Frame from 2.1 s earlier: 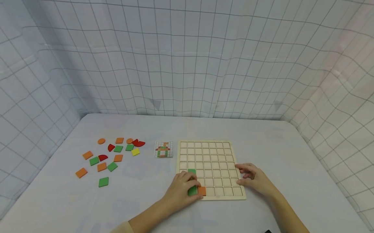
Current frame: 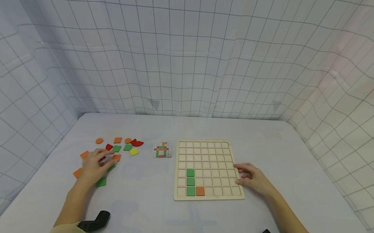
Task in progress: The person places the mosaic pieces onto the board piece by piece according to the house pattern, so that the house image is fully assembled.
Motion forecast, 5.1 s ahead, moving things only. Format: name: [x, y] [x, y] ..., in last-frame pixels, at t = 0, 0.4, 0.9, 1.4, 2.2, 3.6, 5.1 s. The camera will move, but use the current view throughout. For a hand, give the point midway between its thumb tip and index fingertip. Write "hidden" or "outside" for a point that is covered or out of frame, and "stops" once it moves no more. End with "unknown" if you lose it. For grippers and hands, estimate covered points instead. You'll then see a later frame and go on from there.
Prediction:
orange square tile: [116, 158] [116, 158] [117, 158] [118, 158] [135, 154] [207, 190] [210, 191]
left hand: [110, 158] [107, 157] [110, 158] [112, 158] [129, 155] [201, 191] [198, 183]

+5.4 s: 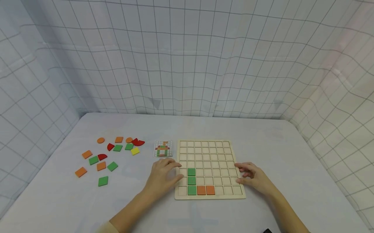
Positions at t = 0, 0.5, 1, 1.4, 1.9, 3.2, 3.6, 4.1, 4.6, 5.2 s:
green square tile: [103, 181] [103, 181] [103, 181] [103, 181] [103, 180] [167, 163] [192, 167] [209, 170] [215, 170] [217, 172]
left hand: [176, 172] [134, 167] [103, 177] [98, 179] [97, 182] [162, 164] [187, 169] [204, 171] [210, 171] [212, 173]

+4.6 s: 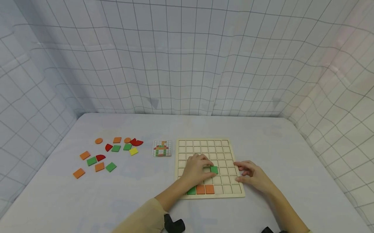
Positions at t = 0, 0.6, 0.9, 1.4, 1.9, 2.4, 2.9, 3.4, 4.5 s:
green square tile: [111, 167] [111, 167] [111, 167] [111, 167] [111, 167] [111, 167] [111, 167] [111, 167] [123, 163]
left hand: [209, 171] [211, 172] [211, 172] [205, 165] [176, 156] [143, 157] [116, 163] [106, 167] [117, 164]

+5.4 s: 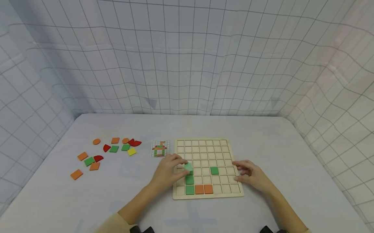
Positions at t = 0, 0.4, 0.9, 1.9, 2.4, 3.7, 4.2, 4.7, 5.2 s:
green square tile: [188, 167] [209, 176] [216, 178] stops
green square tile: [126, 147] [126, 147] [126, 147] [126, 147] [126, 147] [126, 147] [126, 147] [126, 148] [136, 144]
left hand: [182, 169] [203, 177] [210, 180] [210, 180] [199, 167] [120, 147] [119, 147] [119, 148] [129, 145]

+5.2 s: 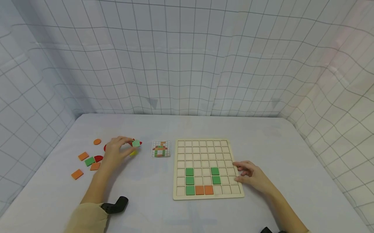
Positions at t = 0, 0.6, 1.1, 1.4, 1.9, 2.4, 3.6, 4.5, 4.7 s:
green square tile: [136, 144] [174, 153] [204, 172] [216, 185] [218, 189] stops
left hand: [129, 145] [167, 155] [197, 173] [209, 185] [211, 190] [211, 190] [197, 170] [125, 144] [127, 144]

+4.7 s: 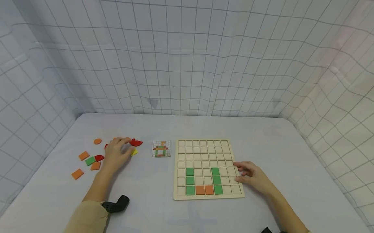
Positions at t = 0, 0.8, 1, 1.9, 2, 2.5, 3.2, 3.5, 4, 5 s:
red quarter-circle tile: [138, 144] [140, 144] [140, 146] [141, 145] [141, 145] [142, 146] [141, 147] [142, 147] [150, 145] [182, 162]
left hand: [127, 144] [134, 145] [134, 146] [135, 146] [136, 146] [137, 146] [138, 147] [138, 147] [146, 146] [180, 163]

